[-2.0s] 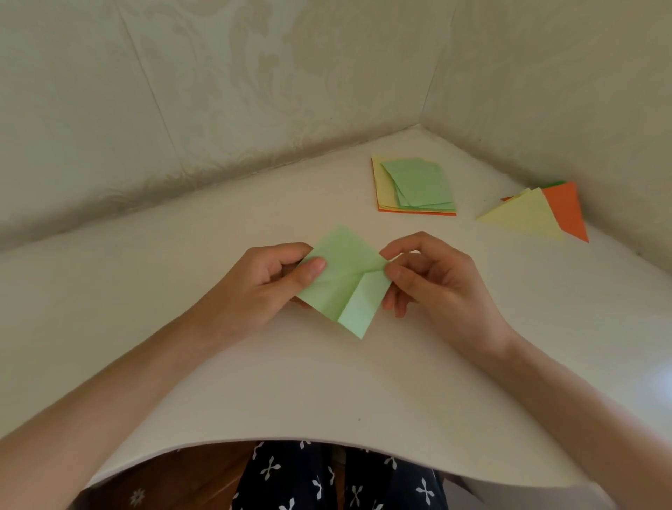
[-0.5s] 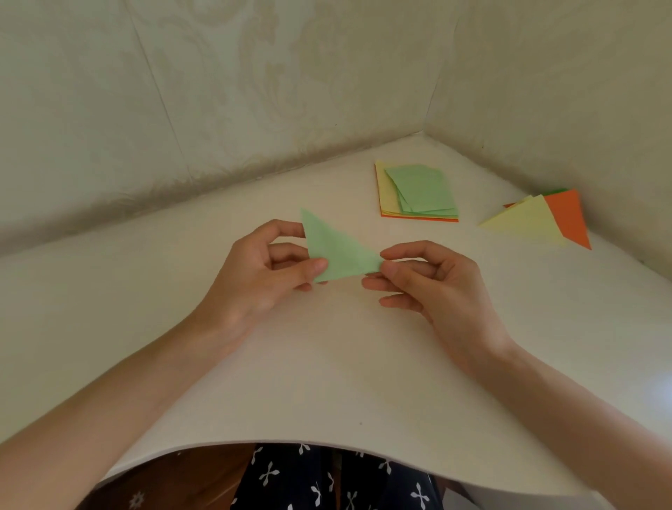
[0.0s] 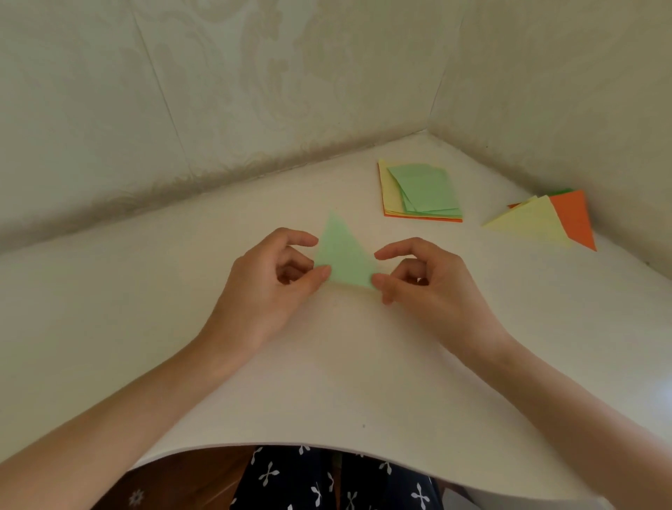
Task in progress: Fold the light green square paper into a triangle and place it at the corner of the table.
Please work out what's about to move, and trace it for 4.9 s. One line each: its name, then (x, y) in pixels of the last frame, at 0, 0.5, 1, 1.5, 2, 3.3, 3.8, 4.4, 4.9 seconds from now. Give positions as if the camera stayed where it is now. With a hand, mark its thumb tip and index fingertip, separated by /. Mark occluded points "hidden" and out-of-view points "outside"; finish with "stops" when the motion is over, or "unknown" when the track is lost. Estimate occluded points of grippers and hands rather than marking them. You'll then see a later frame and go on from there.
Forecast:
light green paper sheet: (342, 258) (349, 270) (345, 271) (349, 272) (351, 275) (344, 267) (426, 244) (503, 225) (519, 222)
left hand: (329, 267)/(322, 245) (361, 327)/(365, 308) (354, 328)/(367, 305) (351, 329)/(355, 299) (319, 319)/(326, 294) (322, 325)/(334, 298) (427, 261)/(414, 254) (437, 260)/(429, 249) (439, 262)/(432, 250)
right hand: (372, 274)/(374, 260) (401, 318)/(380, 301) (368, 269)/(355, 255) (410, 320)/(379, 299) (410, 302)/(376, 294) (359, 274)/(352, 251) (428, 266)/(440, 236) (541, 234)/(549, 231) (558, 229)/(560, 222)

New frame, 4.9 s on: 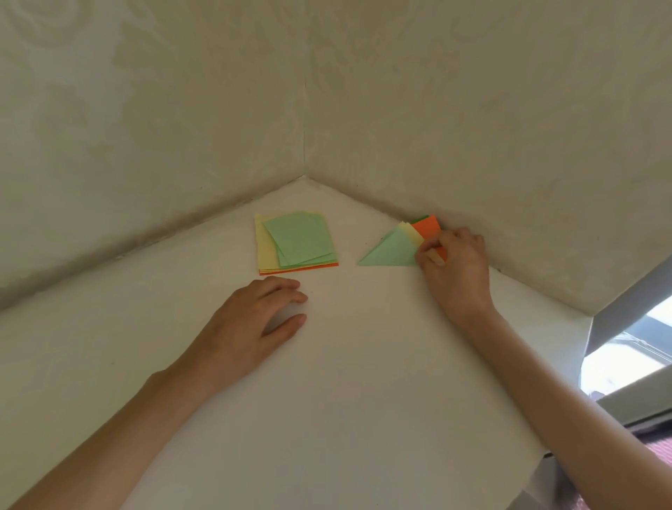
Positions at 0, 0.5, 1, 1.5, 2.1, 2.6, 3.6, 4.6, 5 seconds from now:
light green paper sheet: (300, 238) (292, 236) (291, 228) (215, 303) (202, 307) (206, 333) (203, 316) (227, 349) (232, 348)
left hand: (306, 318)/(310, 301) (214, 318)/(229, 309) (220, 294)/(212, 275) (186, 279)/(187, 273) (202, 292)/(186, 253) (223, 315)/(225, 295) (203, 295)/(212, 276) (224, 322)/(241, 319) (222, 325)/(240, 313)
right hand: (422, 254)/(423, 247) (299, 261)/(298, 232) (315, 221)/(298, 223) (250, 281)/(243, 253) (226, 304)/(242, 312) (220, 319)/(241, 317) (247, 281)/(242, 283) (252, 306)/(264, 308) (285, 318)/(264, 314)

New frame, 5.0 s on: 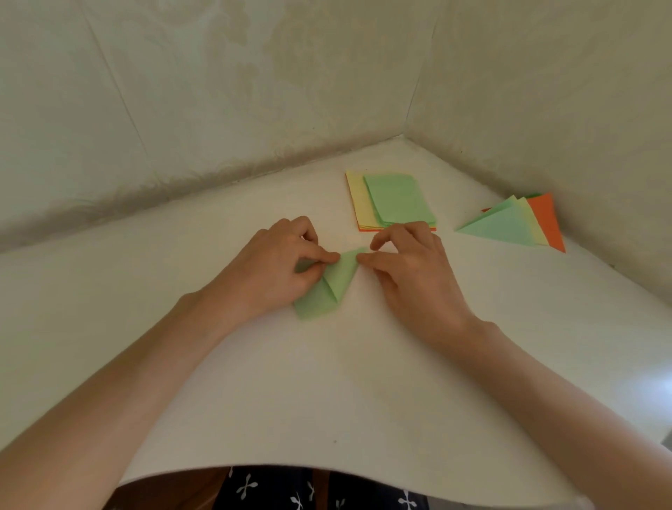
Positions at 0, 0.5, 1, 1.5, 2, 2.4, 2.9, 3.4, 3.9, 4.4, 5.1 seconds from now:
left hand: (327, 260)/(343, 253) (337, 265)/(341, 253) (319, 263)/(334, 268) (337, 315)/(338, 297) (339, 306)/(328, 305) (345, 307)/(326, 305) (296, 315)/(320, 307) (292, 326)/(322, 310) (297, 332)/(305, 326) (309, 315)/(310, 311) (311, 323)/(316, 302)
right hand: (383, 267)/(363, 259) (369, 314)/(333, 306) (348, 328)/(343, 284) (350, 300)/(345, 302) (340, 298)/(353, 303) (345, 295)/(353, 301) (364, 300)/(337, 306) (383, 309)/(343, 304) (378, 309)/(350, 309) (334, 322)/(337, 296) (336, 296)/(344, 297)

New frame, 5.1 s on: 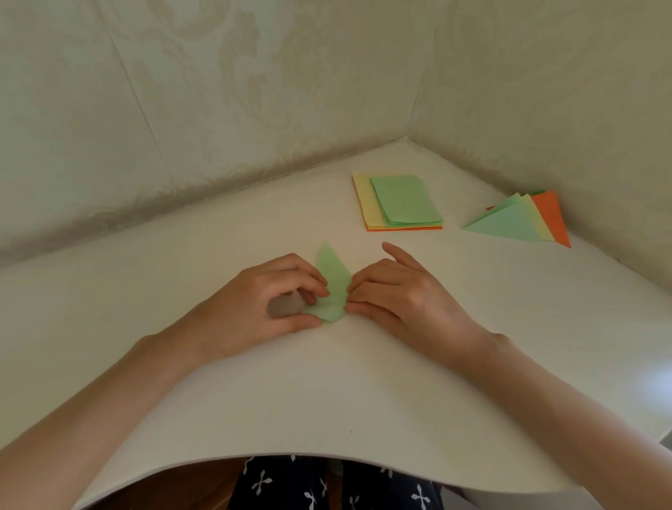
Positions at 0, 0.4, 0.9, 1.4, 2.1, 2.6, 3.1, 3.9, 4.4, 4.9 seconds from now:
light green paper sheet: (333, 285) (334, 270) (319, 283) (327, 281) (340, 298) (327, 295) (318, 286) (321, 250) (320, 267) (315, 265)
left hand: (325, 319)/(328, 300) (306, 249)/(300, 259) (307, 277)/(327, 263) (333, 279)/(328, 252) (331, 312)/(325, 308) (323, 279)/(328, 295) (312, 270)/(325, 286) (286, 251)/(304, 262) (274, 243)/(292, 249) (283, 269)/(291, 269)
right hand: (348, 293)/(354, 294) (360, 274)/(362, 276) (351, 287)/(348, 284) (358, 277)/(370, 276) (350, 271)/(361, 279) (334, 240)/(340, 281) (326, 260)/(336, 287) (339, 261)/(342, 197) (345, 275)/(340, 265) (353, 251)/(342, 261)

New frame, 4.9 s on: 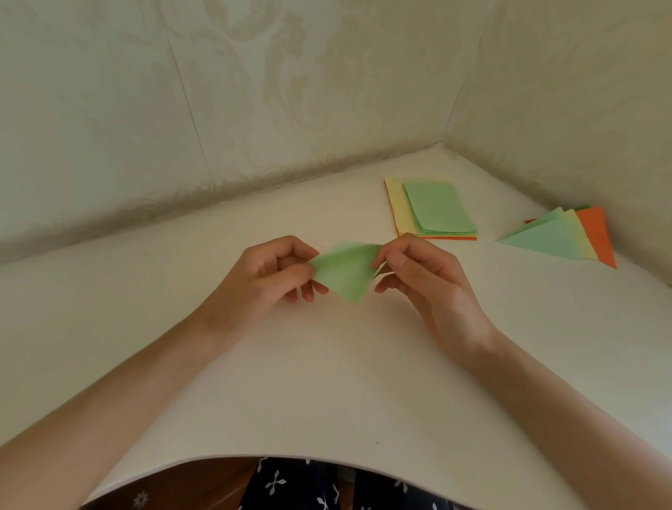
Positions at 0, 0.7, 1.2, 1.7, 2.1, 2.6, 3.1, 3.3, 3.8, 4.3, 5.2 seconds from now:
light green paper sheet: (349, 269) (348, 292) (355, 310) (360, 310) (359, 313) (354, 308) (355, 307) (353, 306) (396, 248) (424, 283) (533, 236)
left hand: (316, 271)/(323, 271) (325, 253)/(336, 273) (338, 296)/(342, 295) (330, 344)/(352, 326) (329, 344)/(340, 324) (325, 353)/(329, 317) (330, 355)/(340, 307) (340, 338)/(338, 330) (390, 287)/(374, 263) (428, 262)/(449, 263) (438, 284)/(434, 279)
right hand: (388, 257)/(377, 268) (376, 271)/(364, 268) (375, 282)/(371, 279) (437, 303)/(381, 285) (418, 311)/(369, 291) (410, 311)/(366, 290) (425, 315)/(373, 308) (362, 304)/(361, 277) (422, 256)/(436, 268) (470, 266)/(467, 245) (570, 235)/(568, 228)

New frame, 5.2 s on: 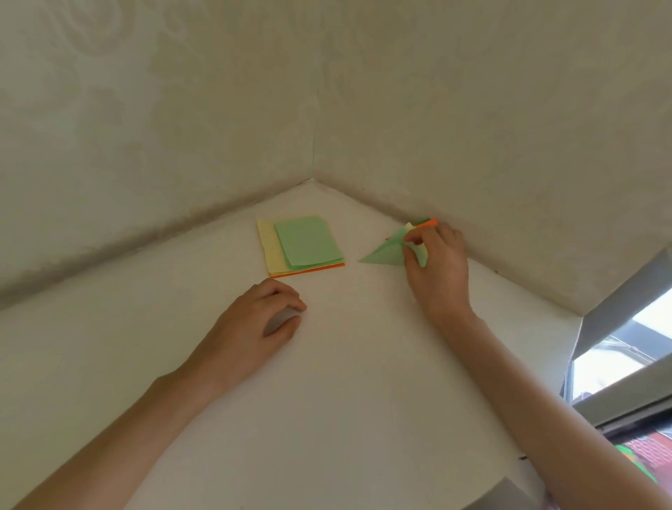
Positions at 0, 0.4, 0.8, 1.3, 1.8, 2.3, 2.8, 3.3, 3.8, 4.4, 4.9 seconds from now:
light green paper sheet: (394, 251) (403, 271) stops
light green paper sheet: (308, 242) (302, 240) (292, 236) (289, 210) (283, 254) (210, 330) (229, 328) (235, 324) (236, 324) (236, 324) (242, 336)
light green paper sheet: hidden hidden hidden (274, 232) (281, 245) (287, 257) stops
left hand: (303, 318)/(306, 312) (258, 299)/(267, 297) (253, 284)/(258, 269) (209, 267)/(207, 255) (205, 288)/(213, 277) (200, 294)/(206, 278) (223, 358)/(220, 350) (224, 325)/(207, 347) (220, 320)/(197, 349) (221, 323)/(199, 340) (231, 334)/(236, 322)
right hand: (412, 248)/(410, 242) (322, 262)/(310, 238) (324, 240)/(321, 240) (340, 229)/(329, 219) (298, 273)/(299, 273) (236, 335)/(233, 330) (254, 332)/(262, 344) (249, 322)/(278, 334) (249, 309)/(283, 325) (254, 321)/(265, 323) (251, 329)/(256, 326)

